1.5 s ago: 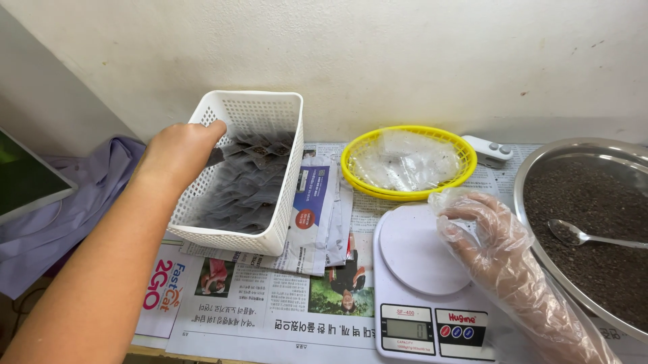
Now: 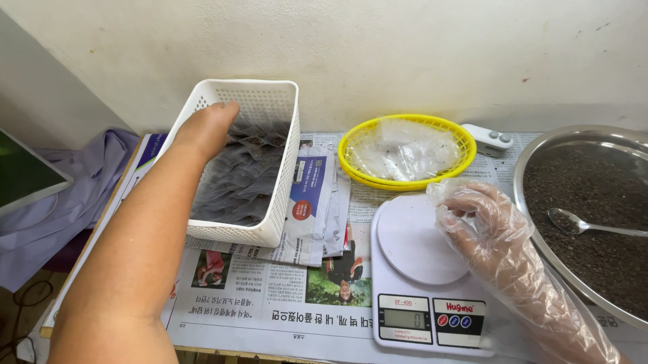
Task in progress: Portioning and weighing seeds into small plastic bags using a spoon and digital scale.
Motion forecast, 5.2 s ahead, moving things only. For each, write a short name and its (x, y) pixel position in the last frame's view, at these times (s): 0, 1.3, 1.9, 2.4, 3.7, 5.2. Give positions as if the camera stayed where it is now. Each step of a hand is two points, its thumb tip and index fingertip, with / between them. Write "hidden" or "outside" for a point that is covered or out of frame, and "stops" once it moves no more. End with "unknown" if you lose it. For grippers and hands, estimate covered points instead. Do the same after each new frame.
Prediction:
metal spoon: (593, 226) (593, 226) (593, 226) (593, 226) (597, 231) (645, 174)
small clear plastic seed bag: hidden hidden (462, 152) (534, 222) (514, 210) (541, 223)
left hand: (208, 130)/(227, 122) (414, 153)/(409, 142) (461, 154)/(456, 160) (521, 219)/(516, 219) (489, 206)/(489, 225) (537, 242)/(554, 225)
right hand: (446, 219)/(446, 204) (566, 180)/(580, 171) (555, 187)/(560, 152) (564, 206)/(558, 223) (620, 230)/(590, 215) outside

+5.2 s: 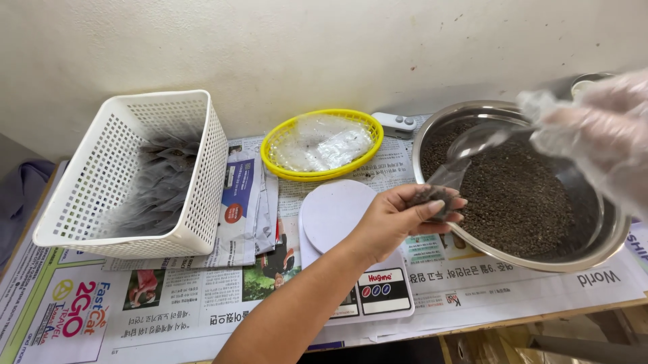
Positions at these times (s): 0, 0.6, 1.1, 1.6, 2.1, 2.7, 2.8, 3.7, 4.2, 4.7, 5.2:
metal spoon: (506, 133) (523, 208) (535, 161) (504, 171) (506, 173) (509, 170) (511, 171) (495, 188) (486, 194) stops
small clear plastic seed bag: (439, 189) (429, 191) (454, 206) (456, 206) (457, 209) (458, 209) (459, 211) (386, 216) (361, 213) (354, 207) (353, 214)
left hand: (438, 206)/(450, 189) (427, 207)/(441, 194) (454, 218)/(466, 214) (461, 232)/(472, 212) (465, 242)/(472, 208) (461, 227)/(472, 210) (459, 219)/(471, 209) (399, 223)/(409, 207) (363, 219)/(376, 206) (309, 216)/(308, 205) (292, 207)/(296, 192)
right hand: (527, 108)/(558, 109) (538, 205)/(526, 193) (569, 158)/(549, 144) (537, 167)/(526, 145) (531, 172)/(530, 159) (537, 169)/(533, 159) (528, 167)/(529, 161) (504, 186)/(502, 180) (365, 191)/(364, 184) (364, 187)/(359, 179) (364, 183)/(372, 161)

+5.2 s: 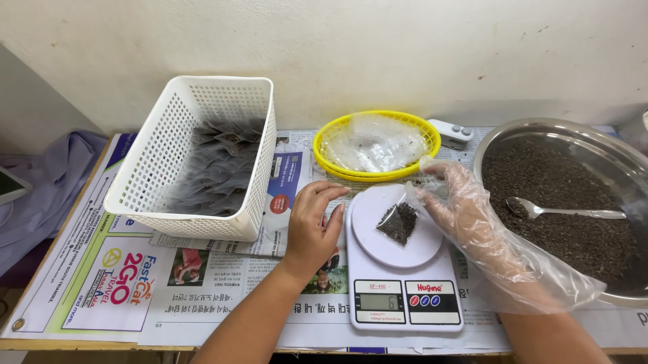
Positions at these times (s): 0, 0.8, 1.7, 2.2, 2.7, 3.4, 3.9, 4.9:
small clear plastic seed bag: (401, 218) (401, 218) (399, 223) (425, 212) (506, 188) (488, 197) (490, 198) (508, 207)
left hand: (340, 203)/(347, 188) (346, 206)/(353, 195) (364, 218)/(362, 200) (432, 228)/(434, 202) (487, 208)/(477, 196) (477, 214)/(475, 204) (484, 218)/(478, 202) (497, 233)/(502, 211)
right hand: (414, 187)/(422, 166) (428, 171)/(426, 167) (420, 188)/(423, 190) (438, 205)/(447, 201) (539, 184)/(538, 189) (541, 203)/(518, 201) (532, 193)/(521, 164) (601, 118)/(592, 115)

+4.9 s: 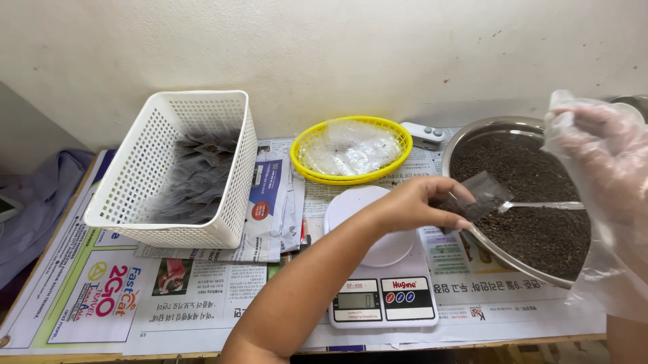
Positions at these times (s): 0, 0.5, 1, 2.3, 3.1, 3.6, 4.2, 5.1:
small clear plastic seed bag: (472, 201) (385, 205) (370, 219) (372, 213) (370, 225) (378, 222) (320, 226) (193, 111)
left hand: (465, 228)/(471, 206) (408, 219)/(405, 206) (326, 202)/(326, 189) (326, 209)/(330, 197) (377, 246)/(361, 210) (376, 248)/(363, 206) (346, 227)/(340, 208) (174, 106)/(186, 105)
right hand: (546, 113)/(540, 111) (407, 206)/(408, 186) (387, 209)/(381, 198) (393, 177)/(396, 178) (379, 210)/(384, 209) (390, 193)/(392, 188) (366, 237)/(358, 220) (383, 212)/(381, 203)

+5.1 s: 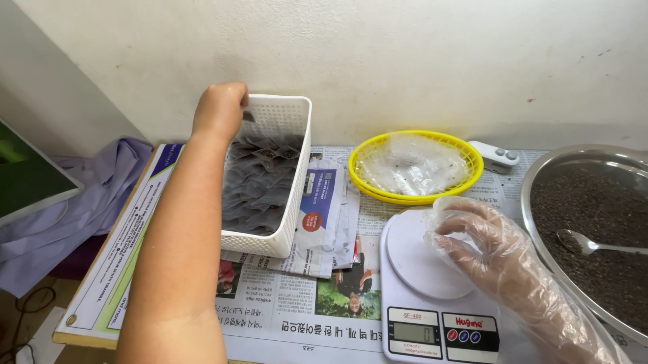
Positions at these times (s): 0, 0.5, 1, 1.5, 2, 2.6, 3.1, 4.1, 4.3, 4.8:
metal spoon: (607, 247) (607, 247) (607, 247) (607, 247) (607, 247) (607, 247) (607, 247) (607, 247) (607, 247) (590, 228)
small clear plastic seed bag: hidden hidden hidden hidden hidden hidden (432, 146) (556, 219) (545, 208) (512, 200)
left hand: (230, 108)/(241, 108) (228, 122)/(239, 123) (241, 137)/(244, 138) (224, 127)/(244, 121) (323, 133)/(356, 107) (413, 165)/(406, 161) (426, 151)/(426, 150) (537, 210)/(524, 216) (508, 202)/(503, 214) (480, 193)/(479, 206)
right hand: (443, 240)/(442, 230) (440, 248)/(438, 237) (441, 251)/(439, 241) (447, 244)/(446, 234) (561, 206)/(570, 208) (583, 241)/(578, 224) (557, 202)/(556, 165) (597, 197)/(588, 241) (604, 188)/(635, 220) (593, 219)/(596, 225)

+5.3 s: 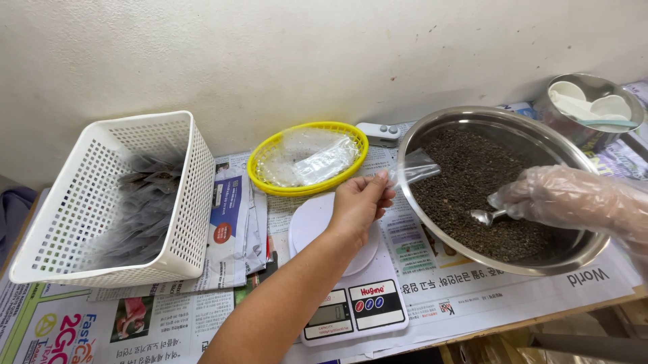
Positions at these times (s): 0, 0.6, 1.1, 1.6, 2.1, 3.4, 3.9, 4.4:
metal spoon: (498, 214) (531, 159) (500, 159) (474, 151) (490, 160) (475, 170) (500, 157) (479, 201)
small clear plastic seed bag: (413, 170) (445, 176) (449, 186) (433, 193) (408, 179) (431, 208) (426, 208) (360, 216)
left hand: (386, 171)/(387, 184) (421, 174)/(420, 188) (439, 185)/(437, 183) (420, 215)/(426, 189) (392, 189)/(401, 166) (403, 201)/(424, 197) (398, 203)/(424, 198) (336, 209)/(367, 198)
right hand: (514, 208)/(495, 198) (562, 154)/(544, 146) (524, 150)/(515, 148) (496, 144)/(523, 134) (509, 128)/(528, 161) (512, 167)/(499, 160) (527, 158)/(511, 146) (471, 176)/(466, 163)

